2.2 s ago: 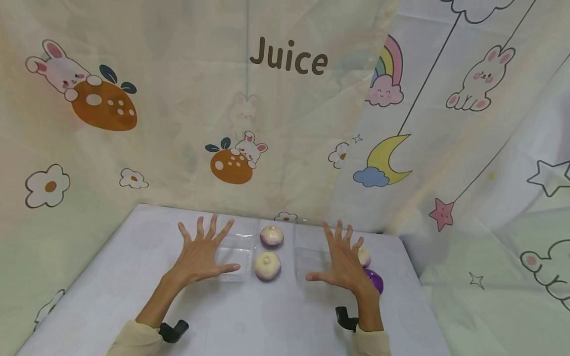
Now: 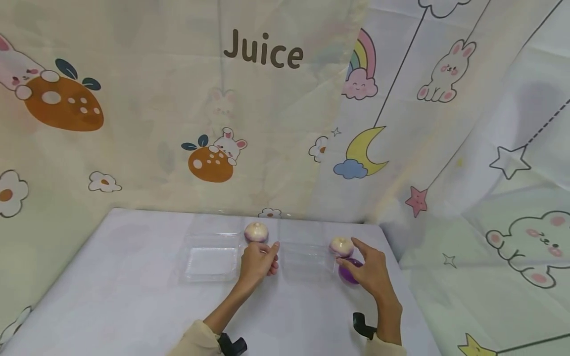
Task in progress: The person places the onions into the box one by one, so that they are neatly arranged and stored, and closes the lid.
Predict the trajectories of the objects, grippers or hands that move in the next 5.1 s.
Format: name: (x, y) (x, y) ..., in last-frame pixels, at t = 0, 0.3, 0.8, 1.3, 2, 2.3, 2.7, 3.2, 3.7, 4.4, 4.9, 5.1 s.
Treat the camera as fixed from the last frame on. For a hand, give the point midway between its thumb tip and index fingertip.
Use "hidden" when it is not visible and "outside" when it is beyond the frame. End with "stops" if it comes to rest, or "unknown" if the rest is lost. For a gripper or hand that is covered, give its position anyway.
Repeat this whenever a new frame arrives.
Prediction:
left hand: (279, 253) (285, 252) (286, 257) (286, 268) (286, 279) stops
right hand: (347, 251) (352, 255) (356, 260) (359, 262) (359, 265) (358, 266) stops

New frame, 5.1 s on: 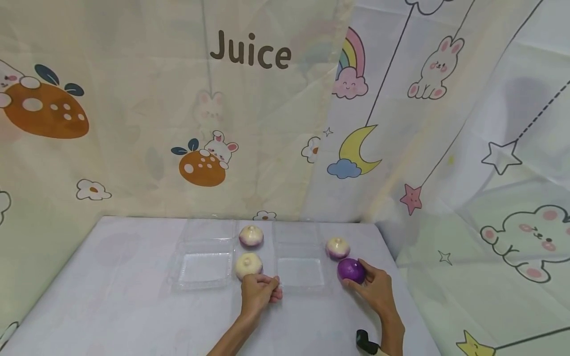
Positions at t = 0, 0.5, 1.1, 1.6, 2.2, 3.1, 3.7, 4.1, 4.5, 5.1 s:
dark purple onion: (351, 271) (353, 273) (355, 271) (355, 270) (354, 269) (347, 266) (341, 265) (338, 264) (334, 264) (328, 265)
right hand: (355, 271) (357, 272) (359, 271) (359, 270) (358, 268) (351, 268) (345, 266) (341, 266) (338, 265) (332, 266)

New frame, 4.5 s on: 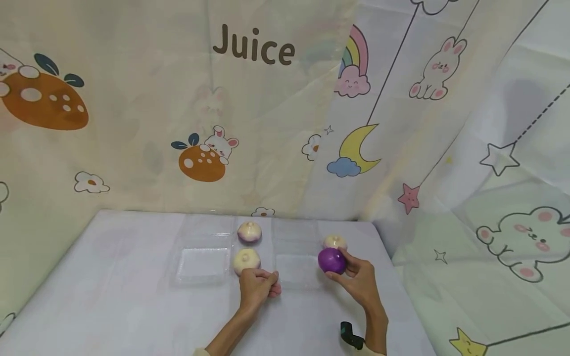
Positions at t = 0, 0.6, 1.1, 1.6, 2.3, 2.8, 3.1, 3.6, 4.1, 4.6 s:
dark purple onion: (332, 261) (327, 262) (322, 263) (320, 262) (317, 262) (311, 262) (309, 262) (306, 262) (298, 263) (293, 263)
right hand: (336, 262) (330, 264) (325, 265) (323, 265) (320, 264) (314, 263) (312, 264) (307, 263) (301, 263) (295, 263)

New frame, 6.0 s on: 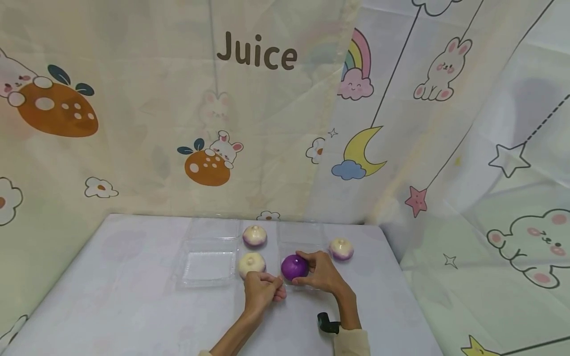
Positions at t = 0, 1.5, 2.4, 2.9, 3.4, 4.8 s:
right hand: (295, 269) (295, 271) (295, 271) (295, 270) (297, 270) (307, 264)

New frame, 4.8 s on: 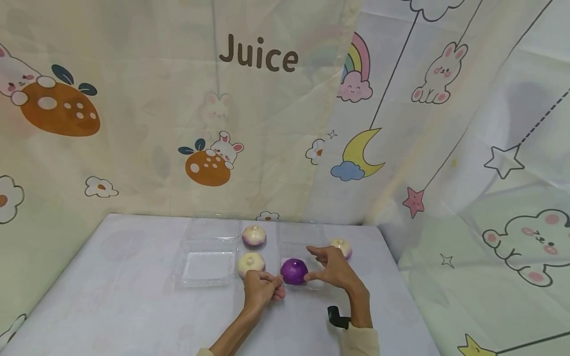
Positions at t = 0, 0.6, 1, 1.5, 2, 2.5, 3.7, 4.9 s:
right hand: (306, 264) (314, 257) (320, 254) (327, 252) (336, 249) (343, 248) (347, 245) (345, 251)

